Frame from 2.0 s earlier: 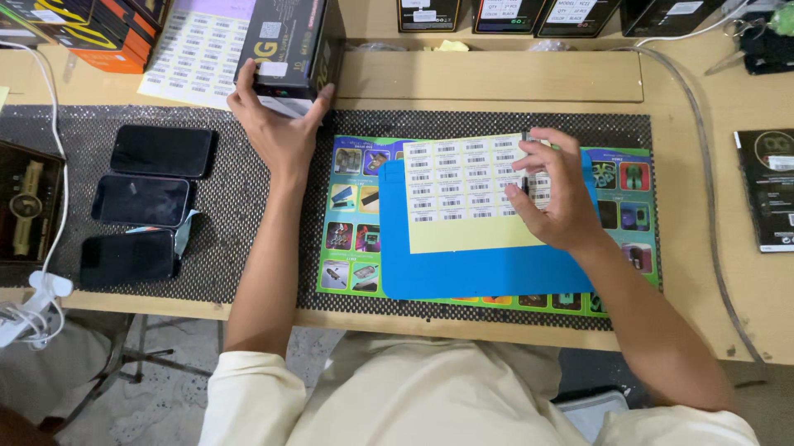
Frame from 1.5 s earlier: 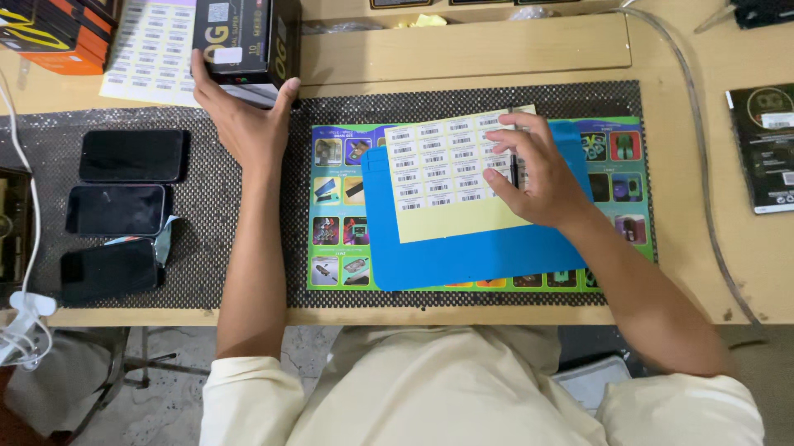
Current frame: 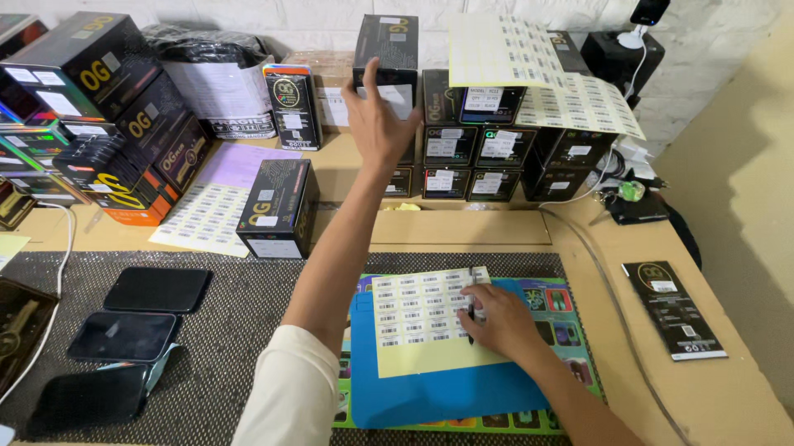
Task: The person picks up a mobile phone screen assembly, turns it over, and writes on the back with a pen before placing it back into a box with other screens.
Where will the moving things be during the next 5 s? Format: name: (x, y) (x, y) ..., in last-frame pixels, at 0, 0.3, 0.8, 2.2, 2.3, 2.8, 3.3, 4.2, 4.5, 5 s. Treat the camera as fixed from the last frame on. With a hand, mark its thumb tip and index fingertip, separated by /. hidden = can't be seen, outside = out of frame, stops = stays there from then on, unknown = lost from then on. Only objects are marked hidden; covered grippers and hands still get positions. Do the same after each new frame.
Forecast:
black OG carton: (386, 64) (383, 118) (403, 258) (432, 270) (434, 271) (440, 277) (437, 276) (414, 285) (422, 291) (415, 286)
black pen: (471, 310) (471, 294) (490, 277) (503, 296) stops
left hand: (414, 110)/(376, 62) (409, 173)/(362, 141) (409, 327)/(378, 294) (424, 331)/(399, 291) (424, 332)/(397, 290) (439, 349)/(412, 287) (404, 314)/(378, 253) (397, 320)/(354, 291) (402, 327)/(349, 297) (435, 355)/(416, 321)
right hand: (460, 314)/(462, 294) (464, 311)/(463, 294) (496, 289)/(494, 275) (446, 341)/(450, 289) (444, 343)/(453, 287) (426, 350)/(482, 288) (437, 354)/(469, 275) (476, 321)/(483, 252) (484, 304)/(476, 258) (433, 310)/(430, 264)

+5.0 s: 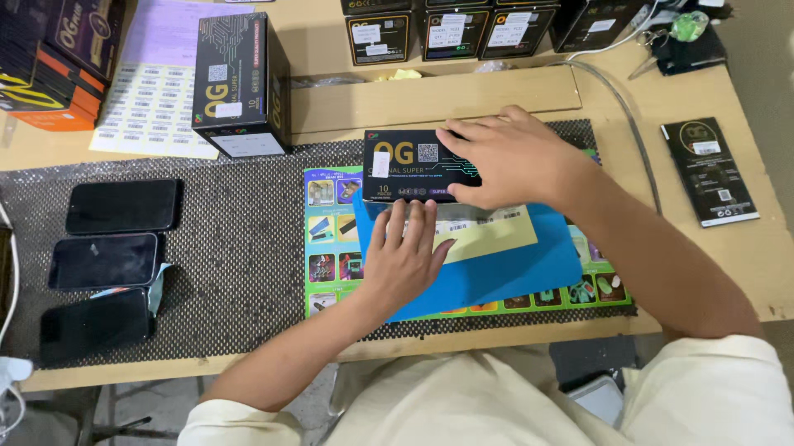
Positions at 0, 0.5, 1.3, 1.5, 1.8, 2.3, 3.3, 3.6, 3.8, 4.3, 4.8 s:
black OG carton: (428, 167) (420, 171) (437, 161) (435, 165) (438, 174) (436, 175) (456, 133) (501, 157) (484, 171) (468, 171) (448, 163)
stack of black screen packets: hidden hidden (439, 170) (439, 170) (439, 170) (439, 170) hidden hidden hidden hidden (501, 185)
left hand: (454, 241)/(431, 208) (447, 221)/(422, 207) (445, 224)/(427, 202) (451, 229)/(427, 204) (438, 217)/(412, 185) (366, 177)/(371, 176) (328, 200)/(327, 184) (495, 287)/(438, 179) (487, 264)/(438, 184) (467, 261)/(421, 187) (440, 244)/(384, 173)
right hand: (451, 193)/(442, 139) (443, 194)/(443, 179) (459, 51)/(503, 52) (428, 109)/(464, 92) (464, 144)/(451, 101) (500, 171)/(484, 132) (467, 170)/(492, 106) (544, 176)/(492, 151) (523, 176)/(475, 175) (542, 187)/(481, 165) (494, 200)/(465, 183)

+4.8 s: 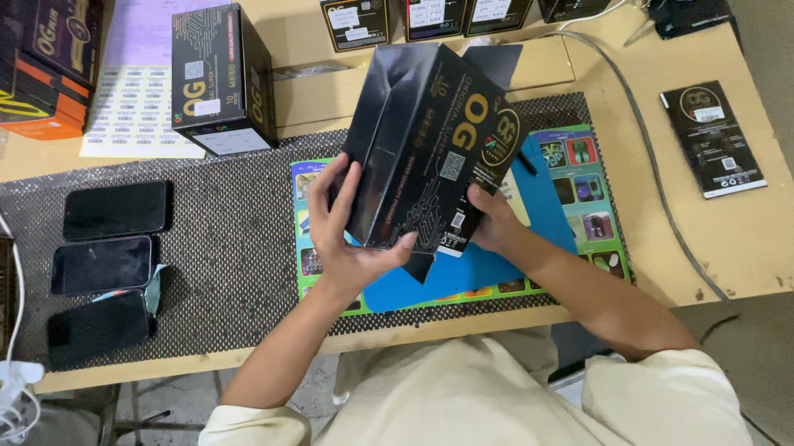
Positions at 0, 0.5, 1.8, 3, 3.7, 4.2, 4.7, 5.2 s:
black OG carton: (422, 149) (322, 110) (387, 107) (350, 107) stops
stack of black screen packets: (484, 167) (493, 120) (592, 101) (567, 92) stops
black screen sleeve with gold logo: hidden hidden (619, 90) (609, 82) (611, 89) (502, 137) (432, 182) (421, 179)
left hand: (418, 232)/(354, 163) (300, 192)/(309, 156) (403, 182)/(384, 160) (411, 195)/(400, 181) (486, 155)/(502, 133) (469, 227)/(427, 125) (424, 216)/(420, 154) (419, 213)/(414, 148)
right hand: (479, 183)/(449, 168) (525, 140)/(497, 135) (600, 83)/(607, 88) (626, 61)/(621, 78) (621, 69)/(619, 82) (480, 155)/(475, 133) (491, 161)/(474, 161) (512, 130)/(507, 154)

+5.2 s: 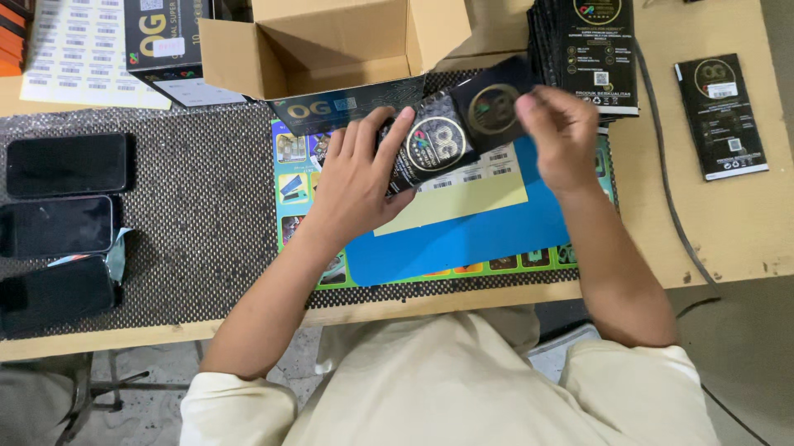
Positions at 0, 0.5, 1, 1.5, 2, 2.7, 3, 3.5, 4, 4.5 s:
black screen sleeve with gold logo: (419, 146) (420, 162) (365, 183) stops
phone screen assembly: (486, 109) (547, 93) (441, 113) (457, 115) (421, 77) (387, 101) (381, 125) (353, 149) (352, 142) (370, 123)
left hand: (410, 183)/(410, 109) (439, 195)/(425, 136) (395, 142)/(399, 129) (433, 183)/(425, 128) (395, 152)/(380, 111) (335, 172)/(342, 116) (319, 181)/(329, 127) (293, 188)/(305, 131) (301, 192)/(309, 122) (325, 179)/(332, 111)
right hand: (519, 94)/(511, 122) (643, 56)/(615, 54) (525, 103)/(518, 90) (532, 81)/(537, 83) (431, 199)/(441, 216) (491, 163)/(498, 164) (481, 175)/(486, 178) (444, 211)/(443, 219) (449, 207)/(447, 214) (466, 178)/(471, 180)

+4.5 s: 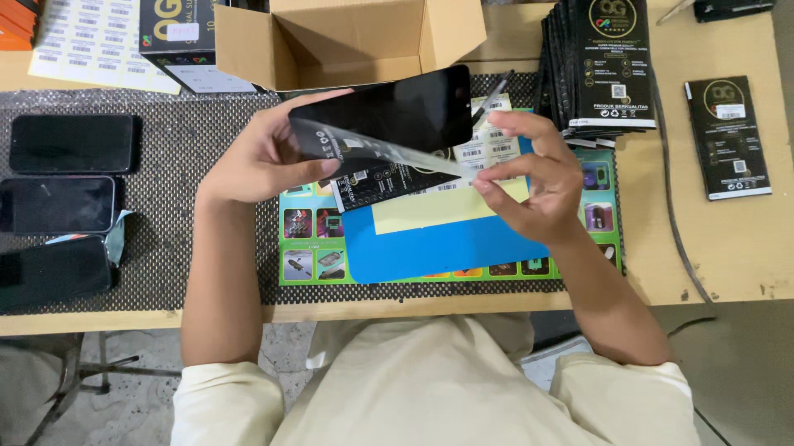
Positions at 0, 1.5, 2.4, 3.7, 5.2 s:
phone screen assembly: (385, 118) (429, 160) (443, 118) (454, 125) (455, 134)
left hand: (335, 172)/(347, 103) (357, 140)/(378, 152) (375, 124)/(400, 116) (403, 161)/(428, 126) (418, 171)/(445, 189)
right hand: (477, 179)/(482, 181) (526, 139)/(530, 142) (539, 114)/(538, 112) (509, 117)/(510, 76) (494, 140)/(464, 160)

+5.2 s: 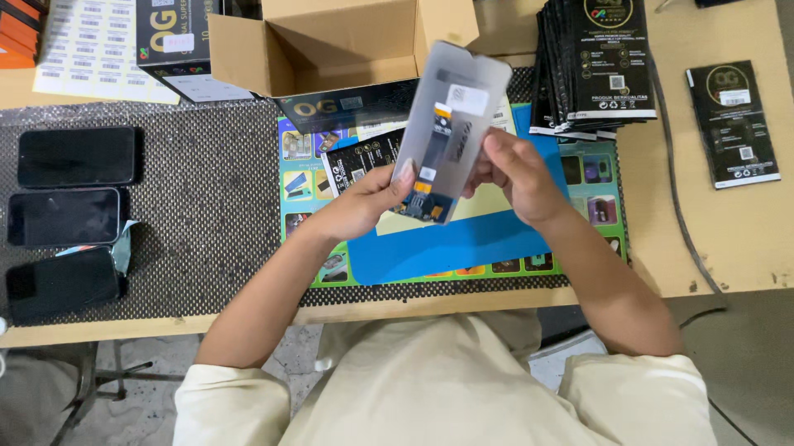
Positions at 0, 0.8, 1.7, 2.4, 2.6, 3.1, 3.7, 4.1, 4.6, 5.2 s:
phone screen assembly: (449, 133) (462, 120) (456, 122) (449, 122) (469, 105) (528, 67) (479, 93) (466, 101) stops
left hand: (414, 171)/(442, 188) (430, 207)/(445, 192) (422, 195)/(404, 221) (438, 205)/(445, 194) (443, 193)/(456, 179) (454, 214)/(459, 170) (448, 251)/(460, 232) (449, 251)/(458, 231) (449, 256)/(458, 236) (438, 241)/(456, 233)
right hand: (489, 138)/(460, 158) (469, 177)/(470, 172) (479, 161)/(469, 143) (469, 166)/(462, 152) (485, 149)/(482, 129) (544, 96)/(543, 92) (496, 127)/(496, 116) (482, 139)/(483, 124) stops

